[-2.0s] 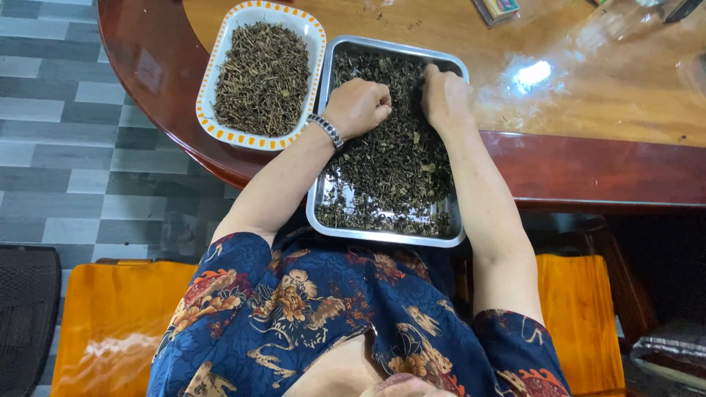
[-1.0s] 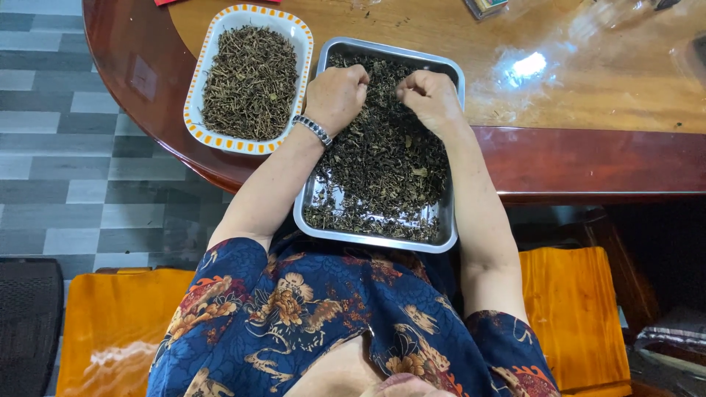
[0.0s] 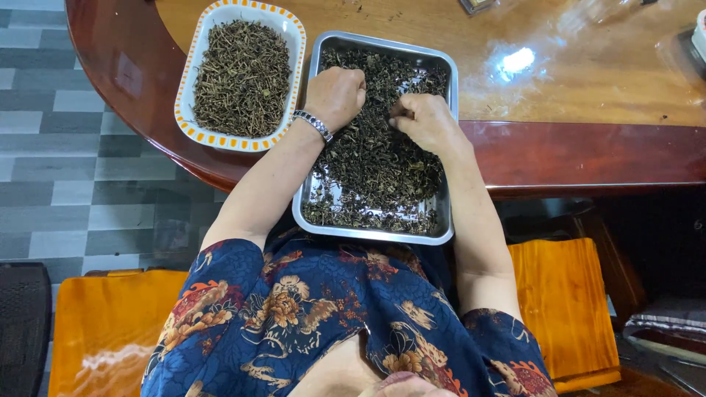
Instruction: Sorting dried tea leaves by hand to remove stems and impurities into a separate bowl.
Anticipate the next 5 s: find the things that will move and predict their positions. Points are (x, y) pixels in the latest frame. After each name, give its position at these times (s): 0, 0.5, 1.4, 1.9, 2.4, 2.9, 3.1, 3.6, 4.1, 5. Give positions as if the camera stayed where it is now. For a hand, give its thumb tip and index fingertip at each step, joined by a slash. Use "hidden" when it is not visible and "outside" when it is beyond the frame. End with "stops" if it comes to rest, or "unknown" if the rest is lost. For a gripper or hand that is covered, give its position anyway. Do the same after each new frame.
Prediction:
left hand: (360, 87)/(358, 96) (374, 81)/(372, 92) (340, 70)/(343, 79) (235, 30)/(246, 13) (228, 123)/(237, 128) (287, 156)/(277, 170) (289, 155)/(281, 152) (288, 152)/(275, 155) (276, 164)/(262, 172) (310, 90)/(299, 77)
right hand: (393, 122)/(393, 121) (406, 97)/(413, 109) outside/(380, 5) outside (422, 57)/(428, 43) (435, 72)/(436, 60) (437, 73)/(437, 62) (433, 69)/(435, 55) (440, 76)/(440, 65) (448, 82)/(444, 74)

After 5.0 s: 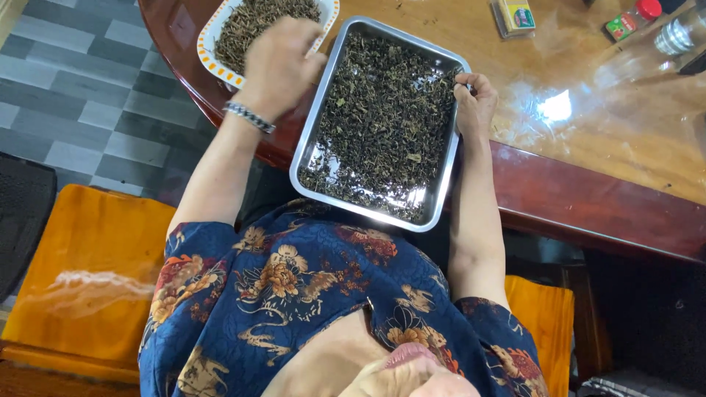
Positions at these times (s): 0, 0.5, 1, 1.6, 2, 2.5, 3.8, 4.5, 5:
left hand: (325, 54)/(319, 40) (360, 65)/(364, 67) (433, 97)/(398, 59) (416, 97)/(423, 86) (385, 77)/(390, 75) (420, 111)/(404, 107) (394, 68)/(386, 70) (381, 135)/(384, 129) (373, 126)/(367, 125)
right hand: (459, 89)/(457, 80) (460, 88)/(456, 78) (460, 88)/(457, 79) (459, 87)/(456, 78) (460, 85)/(456, 77) (459, 85)/(457, 76) (458, 85)/(456, 76) (411, 104)/(402, 103) (395, 108)/(392, 106)

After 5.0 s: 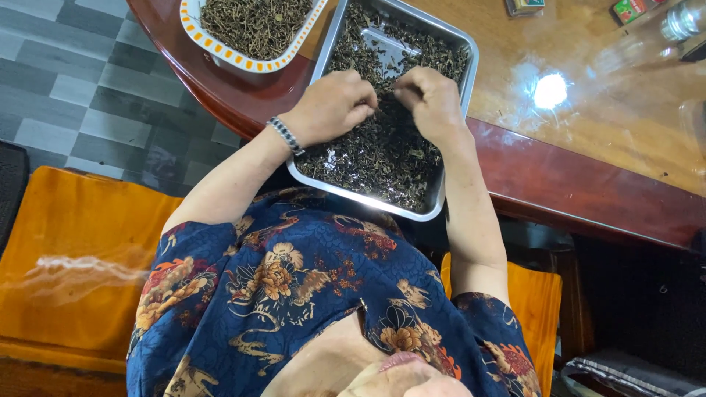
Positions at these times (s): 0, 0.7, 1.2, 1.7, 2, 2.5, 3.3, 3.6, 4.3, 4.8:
left hand: (374, 111)/(368, 110) (369, 106)/(375, 101) (370, 104)/(379, 105) (388, 110)/(382, 112) (373, 77)/(365, 81) (371, 91)/(370, 89) (396, 109)/(390, 118) (401, 92)/(392, 96) (378, 82)/(384, 79) (380, 121)/(373, 116)
right hand: (399, 93)/(396, 91) (399, 117)/(401, 114) (433, 116)/(430, 110) (415, 111)/(408, 114) (409, 113)/(402, 111) (437, 104)/(438, 105) (419, 105)/(416, 111) (428, 104)/(431, 105) (412, 136)/(415, 128) (410, 128)/(412, 127)

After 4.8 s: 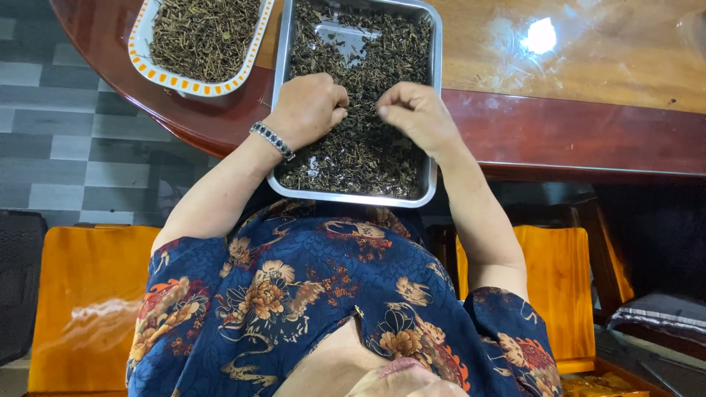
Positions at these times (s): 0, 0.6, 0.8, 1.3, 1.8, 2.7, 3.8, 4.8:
left hand: (350, 114)/(342, 110) (344, 90)/(340, 95) (337, 82)/(333, 90) (325, 80)/(317, 72) (349, 104)/(340, 102) (349, 101)/(340, 103) (337, 99)/(336, 104) (353, 143)/(354, 143)
right hand: (378, 115)/(380, 113) (349, 155)/(356, 156) (358, 149)/(366, 157) (393, 110)/(395, 112) (414, 100)/(407, 100) (413, 95)/(411, 111) (364, 159)/(368, 155) (394, 123)/(394, 132)

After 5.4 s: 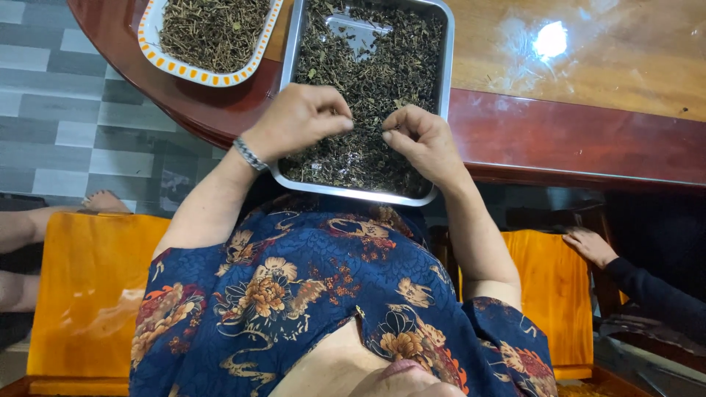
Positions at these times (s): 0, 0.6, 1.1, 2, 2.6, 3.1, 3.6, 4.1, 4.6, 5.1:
left hand: (352, 128)/(352, 122) (338, 101)/(336, 108) (324, 82)/(323, 90) (320, 96)/(303, 107) (323, 97)/(314, 106) (329, 82)/(319, 92) (321, 60)/(316, 68) (310, 54)/(327, 59) (377, 74)/(360, 74) (348, 120)/(348, 111)
right hand: (385, 135)/(384, 125) (353, 117)/(359, 117) (370, 102)/(374, 107) (372, 106)/(372, 108) (353, 55)/(351, 46) (369, 50)/(368, 53) (347, 54)/(348, 62) (380, 41)/(380, 52) (415, 66)/(410, 69) (404, 67)/(406, 67)

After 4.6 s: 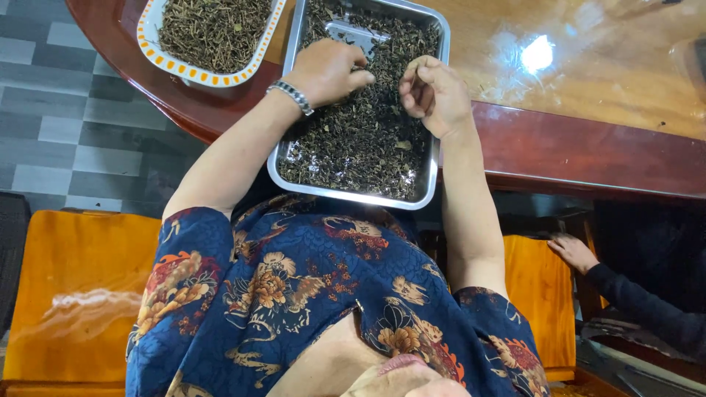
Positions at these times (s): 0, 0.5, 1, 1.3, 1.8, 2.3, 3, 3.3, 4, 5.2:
left hand: (378, 79)/(361, 79) (349, 123)/(349, 114) (337, 99)/(337, 97) (333, 96)/(333, 94) (332, 97)/(331, 95) (349, 110)/(340, 105) (341, 83)/(331, 92) (343, 81)/(318, 100) (337, 69)/(334, 63) (342, 83)/(353, 68)
right hand: (416, 73)/(412, 76) (405, 74)/(408, 74) (371, 73)/(385, 93) (352, 108)/(348, 85) (375, 78)/(377, 81) (387, 88)/(378, 81) (378, 91)/(387, 102) (373, 111)/(375, 110) (395, 104)/(393, 108) (386, 91)/(381, 92)

